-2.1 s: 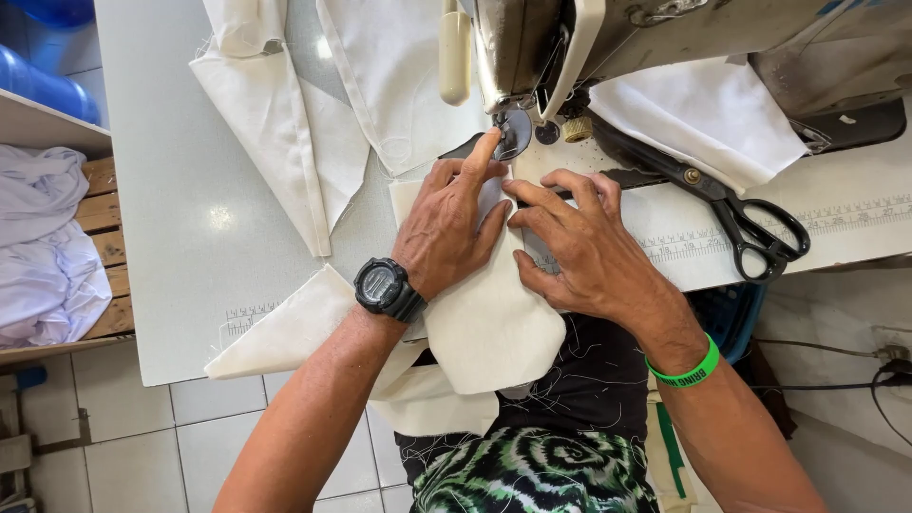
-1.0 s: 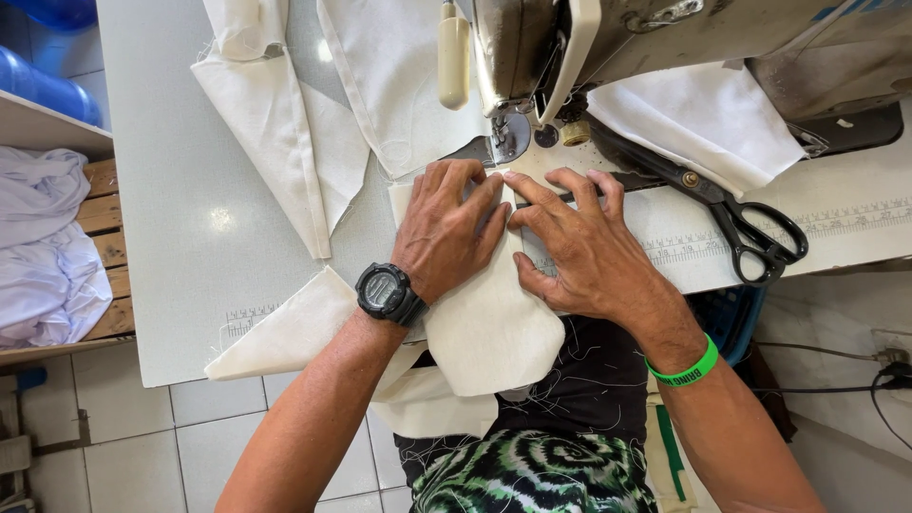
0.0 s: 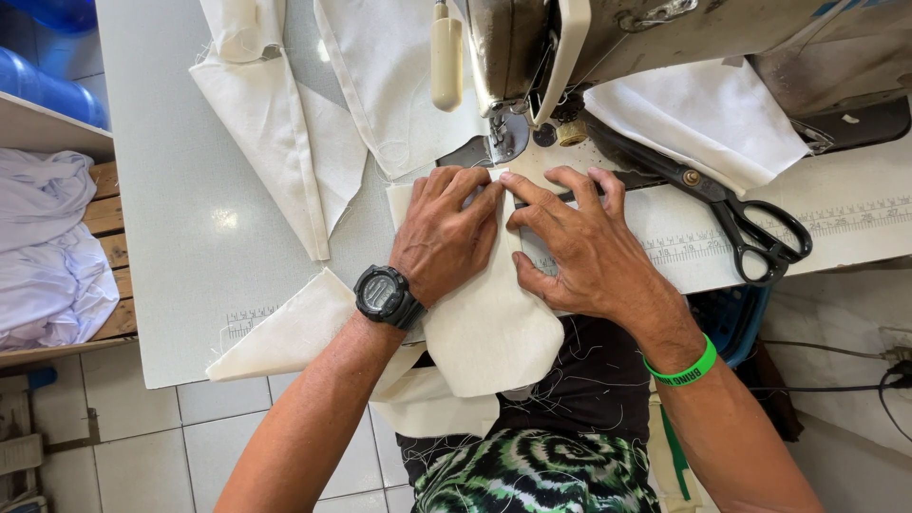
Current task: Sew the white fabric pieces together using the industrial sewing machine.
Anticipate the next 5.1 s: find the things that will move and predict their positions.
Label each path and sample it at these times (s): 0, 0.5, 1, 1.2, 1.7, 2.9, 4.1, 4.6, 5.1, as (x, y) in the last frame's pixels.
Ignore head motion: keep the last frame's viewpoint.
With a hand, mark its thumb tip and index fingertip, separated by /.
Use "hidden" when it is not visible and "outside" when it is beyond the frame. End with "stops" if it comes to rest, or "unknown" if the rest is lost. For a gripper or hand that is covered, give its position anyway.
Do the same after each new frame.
white fabric pocket piece: (477, 289) (478, 288) (479, 283) (479, 276) (480, 278) (475, 266) (482, 262) (474, 254) (488, 253)
left hand: (489, 208)/(506, 187) (501, 213)/(509, 192) (504, 205)/(505, 183) (502, 200)/(503, 176) (501, 197)/(500, 173) (516, 199)/(494, 167) (513, 192)/(500, 164) unknown
right hand: (518, 258)/(517, 229) (516, 257)/(516, 227) (516, 243)/(512, 217) (516, 237)/(513, 211) (517, 234)/(514, 210) (831, 149)/outside (654, 263)/(687, 235) (562, 292)/(581, 263) (567, 279)/(585, 252)

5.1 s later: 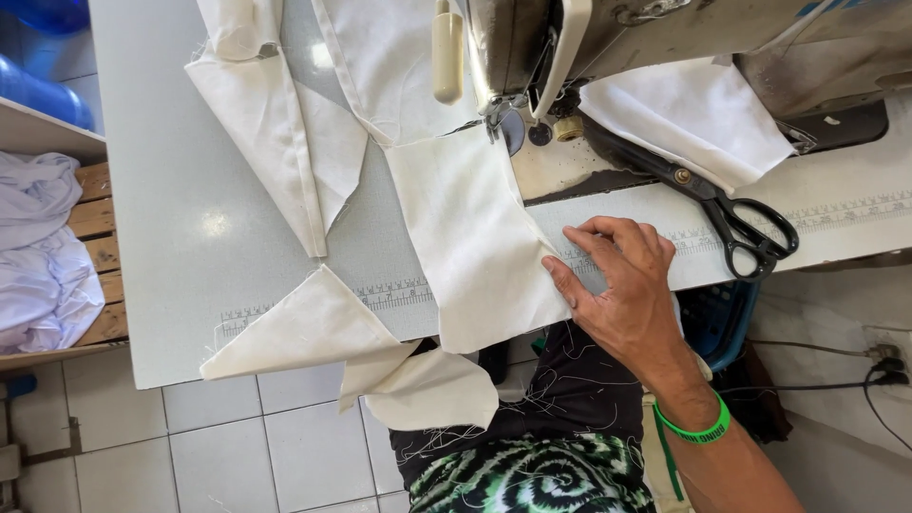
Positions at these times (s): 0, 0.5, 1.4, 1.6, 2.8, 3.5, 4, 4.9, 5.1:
white fabric pocket piece: (473, 238) (479, 225) (468, 217) (467, 225) (469, 231) (466, 243) (465, 220) (471, 227) (470, 226)
right hand: (550, 262)/(567, 236) (537, 243)/(556, 245) (538, 243)/(546, 216) (534, 255)/(546, 227) (590, 345)/(589, 331) (603, 261)/(590, 254) (562, 287)/(562, 272) (559, 265)/(562, 255) (559, 271)/(556, 259)

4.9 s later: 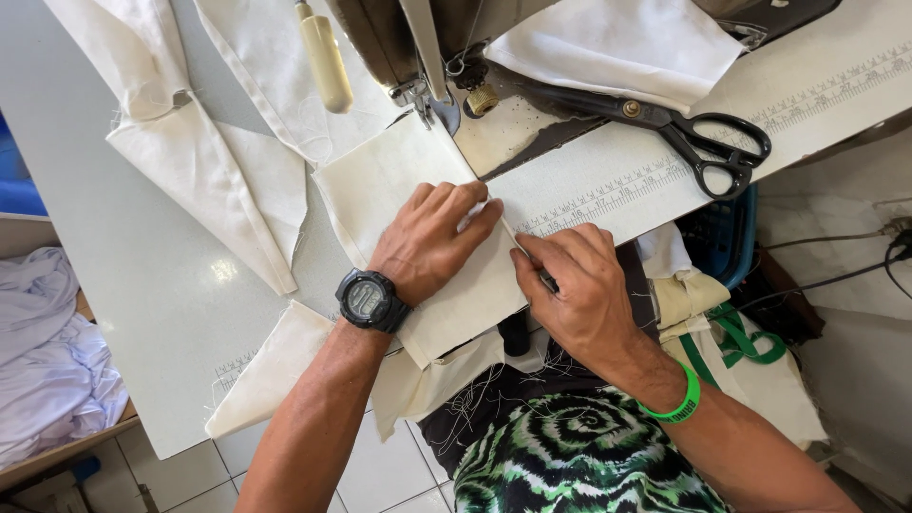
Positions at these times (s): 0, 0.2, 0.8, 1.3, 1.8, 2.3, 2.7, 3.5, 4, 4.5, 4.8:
left hand: (480, 217)/(495, 212) (484, 217)/(493, 211) (490, 241)/(491, 211) (495, 247)/(496, 217) (496, 243)/(493, 220) (496, 261)/(497, 236) (497, 256)/(498, 234) (500, 263)/(503, 248) (500, 268)/(502, 251) (504, 268)/(505, 240) (505, 266)/(502, 236)
right hand: (515, 251)/(515, 240) (518, 256)/(510, 246) (522, 260)/(509, 242) (531, 268)/(521, 251) (529, 277)/(516, 257) (526, 280)/(507, 258) (536, 298)/(547, 272) (529, 285)/(536, 291) (520, 274)/(513, 257) (524, 297)/(518, 268) (524, 295)/(516, 266)

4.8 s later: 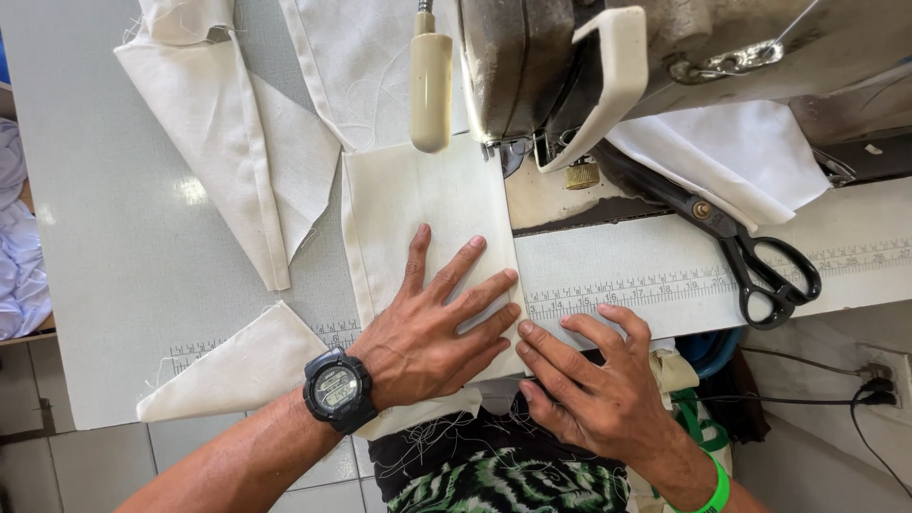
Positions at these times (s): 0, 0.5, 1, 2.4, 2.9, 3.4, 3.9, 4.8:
white fabric pocket piece: (433, 256) (420, 205) (419, 180) (428, 162) (422, 159) (424, 156) (415, 156) (431, 162)
left hand: (507, 340)/(514, 310) (491, 286)/(501, 257) (492, 247)/(501, 220) (482, 250)/(514, 239) (476, 261)/(509, 240) (480, 260)/(506, 242) (483, 263)/(505, 243) (495, 297)/(516, 258)
right hand: (520, 383)/(520, 348) (500, 324)/(506, 292) (502, 284)/(502, 250) (527, 265)/(533, 265) (557, 333)/(561, 306) (570, 433)/(586, 440) (676, 416)/(669, 423) (528, 286)/(517, 258)

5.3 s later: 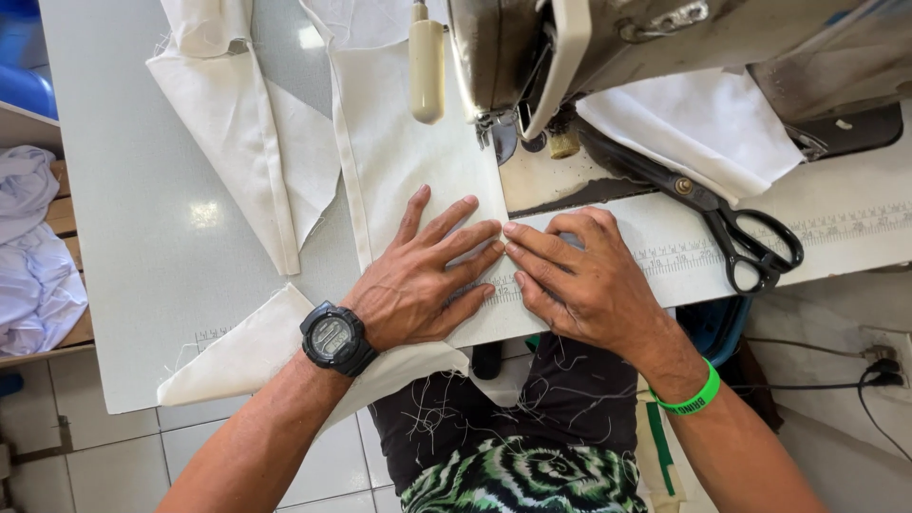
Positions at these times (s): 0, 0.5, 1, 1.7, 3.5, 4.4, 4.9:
white fabric pocket piece: (419, 154) (422, 135) (411, 100) (393, 78) (367, 48) stops
white fabric pocket piece: (399, 370) (399, 370) (399, 370) (399, 370) (283, 393) (317, 355) (409, 285)
left hand: (492, 286)/(507, 246) (492, 272)/(507, 232) (487, 238)/(509, 199) (484, 211)/(496, 176) (273, 275)/(268, 241) (322, 284)/(288, 237) (363, 288)/(350, 266)
right hand: (516, 272)/(502, 246) (508, 253)/(500, 228) (507, 223)/(500, 197) (508, 200)/(497, 171) unknown

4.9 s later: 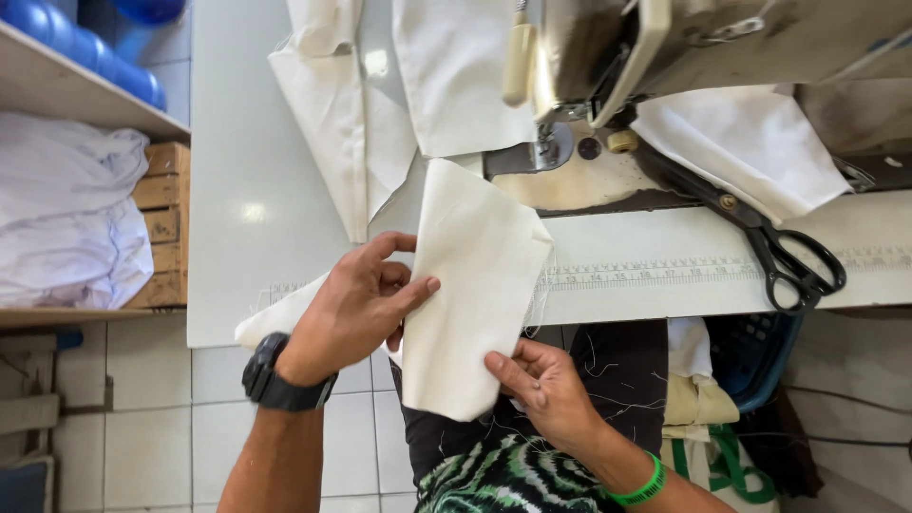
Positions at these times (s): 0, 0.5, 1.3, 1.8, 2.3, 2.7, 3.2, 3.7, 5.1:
white fabric pocket piece: (473, 285) (489, 272) (491, 259) (499, 262) (501, 286) (538, 298) (559, 293) (548, 296) (546, 301)
left hand: (436, 282)/(423, 263) (535, 251)/(538, 203) (530, 297)/(551, 255) (540, 275)/(556, 234) (567, 211)/(566, 206) (547, 181)/(544, 188) (553, 207)/(559, 206) (510, 194)/(534, 189) (538, 209)/(548, 205)
right hand: (492, 363)/(477, 347) (541, 343)/(542, 344) (614, 322)/(596, 333) (761, 391)/(804, 392) (514, 398)/(518, 327) (574, 342)/(577, 337) (578, 300)/(591, 277) (586, 294)/(586, 271) (573, 283)/(572, 276)

